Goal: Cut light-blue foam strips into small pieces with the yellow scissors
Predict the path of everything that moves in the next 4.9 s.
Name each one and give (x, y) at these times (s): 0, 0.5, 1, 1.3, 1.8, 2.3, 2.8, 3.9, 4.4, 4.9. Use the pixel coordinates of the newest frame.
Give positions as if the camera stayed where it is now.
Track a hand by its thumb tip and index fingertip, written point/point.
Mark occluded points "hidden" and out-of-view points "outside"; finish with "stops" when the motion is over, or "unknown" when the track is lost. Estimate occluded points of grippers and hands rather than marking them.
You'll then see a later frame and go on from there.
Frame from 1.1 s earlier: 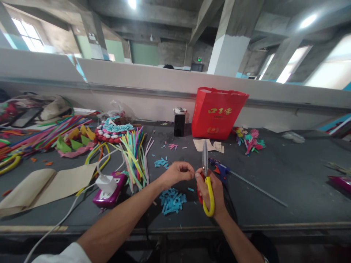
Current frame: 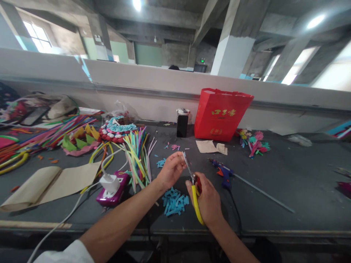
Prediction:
yellow and red handled scissors: (194, 185) (194, 184) (194, 184) (194, 184) (194, 185) (194, 184) (194, 183) (198, 181) (210, 214) (202, 258)
small light-blue strip piece: (184, 155) (184, 155) (185, 155) (185, 155) (185, 155) (184, 155) (184, 155) (185, 154) (188, 202) (183, 245)
left hand: (186, 158)/(184, 158) (186, 158)/(184, 159) (187, 158)/(184, 159) (186, 158)/(184, 159) (186, 158)/(184, 159) (186, 157)/(184, 158) (186, 157)/(184, 158) (185, 159)/(184, 158) (185, 206)/(186, 209) (180, 253)/(184, 260)
right hand: (189, 181)/(193, 176) (191, 181)/(194, 177) (191, 181)/(194, 178) (191, 181)/(193, 180) (191, 181)/(193, 180) (191, 181)/(193, 179) (190, 181)/(193, 179) (194, 179)/(195, 178) (198, 209)/(195, 209) (186, 249)/(183, 247)

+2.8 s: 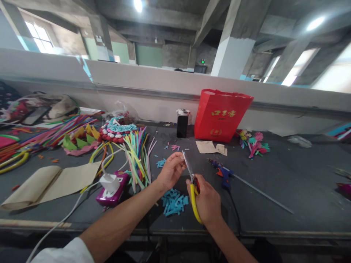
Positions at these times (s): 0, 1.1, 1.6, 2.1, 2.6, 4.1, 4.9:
yellow and red handled scissors: (193, 183) (197, 182) (209, 214) (201, 258) outside outside outside
small light-blue strip piece: (184, 155) (185, 155) (187, 202) (182, 245) outside (179, 248) (184, 260)
left hand: (185, 158)/(183, 158) (185, 159)/(184, 159) (184, 206)/(185, 209) (179, 252)/(183, 260) outside (183, 259)/(178, 254) outside
right hand: (189, 181)/(193, 179) (193, 179)/(194, 179) (197, 209)/(194, 209) (185, 249)/(182, 247) (176, 262)/(172, 256) outside/(201, 248) outside/(195, 254)

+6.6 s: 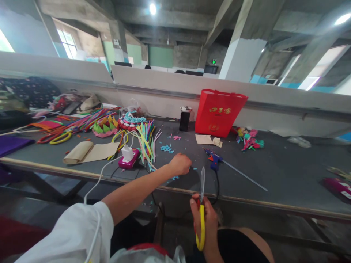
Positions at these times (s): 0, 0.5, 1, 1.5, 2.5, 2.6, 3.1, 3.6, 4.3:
yellow and red handled scissors: (201, 205) (195, 207) (194, 209) (193, 209) (202, 209) (202, 209) (200, 208) (202, 209) (188, 212)
small light-blue strip piece: (191, 167) (191, 171) (190, 175) (189, 175) (186, 187) (188, 193) (188, 199) (189, 204) (179, 177)
left hand: (187, 169)/(189, 170) (192, 174)/(190, 175) (191, 179)/(190, 180) (190, 180)/(188, 180) (184, 191)/(184, 193) (182, 196)/(184, 198) (187, 204)/(186, 206) (187, 205)/(186, 209) (179, 181)/(177, 184)
right hand: (193, 200)/(194, 199) (191, 202)/(195, 194) (190, 204)/(191, 197) (189, 205)/(191, 198) (191, 202)/(190, 199) (191, 202)/(189, 200) (190, 203)/(188, 203) (192, 202)/(190, 203) (183, 208)/(184, 200)

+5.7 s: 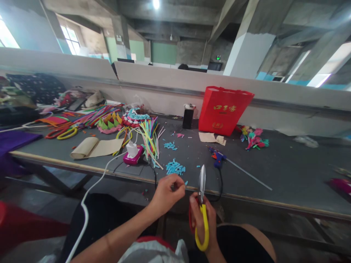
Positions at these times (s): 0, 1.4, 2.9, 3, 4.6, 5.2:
yellow and red handled scissors: (202, 205) hidden (190, 209) (189, 209) hidden (196, 205)
small light-blue strip piece: (186, 183) (183, 175) (185, 176) (185, 176) (180, 153) hidden
left hand: (183, 186)/(183, 190) (183, 181)/(182, 183) (184, 179)/(183, 183) (184, 179)/(183, 183) (178, 156)/(178, 158) (173, 156)/(176, 155)

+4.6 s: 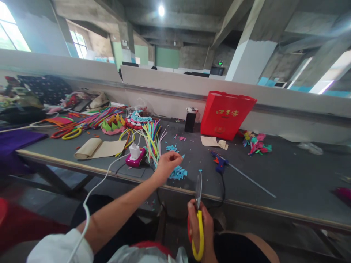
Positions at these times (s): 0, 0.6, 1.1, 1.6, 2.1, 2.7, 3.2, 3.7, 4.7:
small light-blue strip piece: hidden hidden hidden (181, 163) (189, 177) (190, 178) (190, 178) (191, 179) (189, 185)
left hand: (181, 159)/(181, 162) (175, 158)/(179, 158) (174, 165)/(177, 167) (179, 165)/(179, 167) (188, 180)/(187, 183) (189, 183)/(188, 186) (191, 183)/(189, 187) (191, 183)/(189, 188) (188, 189)/(188, 192)

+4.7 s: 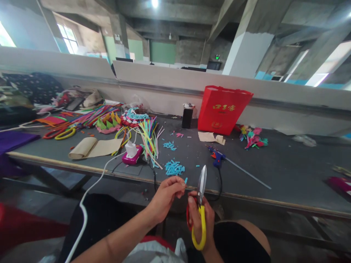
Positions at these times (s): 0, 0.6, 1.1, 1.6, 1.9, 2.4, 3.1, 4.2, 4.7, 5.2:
yellow and red handled scissors: (200, 205) (196, 199) (196, 199) (193, 199) (181, 204) (180, 206) (181, 205) (198, 203) (200, 203) (191, 204)
small light-blue strip piece: (186, 180) (182, 196) (182, 195) (178, 178) (174, 174) (174, 173) (176, 173) (185, 199) (187, 199) (182, 177)
left hand: (185, 185)/(185, 187) (182, 198)/(182, 200) (181, 196)/(181, 203) (177, 183)/(176, 188) (174, 176)/(173, 180) (174, 177)/(173, 181) (175, 178)/(174, 182) (184, 203)/(184, 205) (186, 200)/(186, 206) (182, 182)/(180, 182)
right hand: (191, 198)/(189, 195) (186, 194)/(183, 193) (185, 194)/(184, 195) (182, 194)/(181, 192) (172, 201)/(172, 197) (172, 201)/(172, 198) (174, 200)/(172, 200) (188, 198)/(185, 198) (190, 198)/(188, 199) (180, 201)/(180, 195)

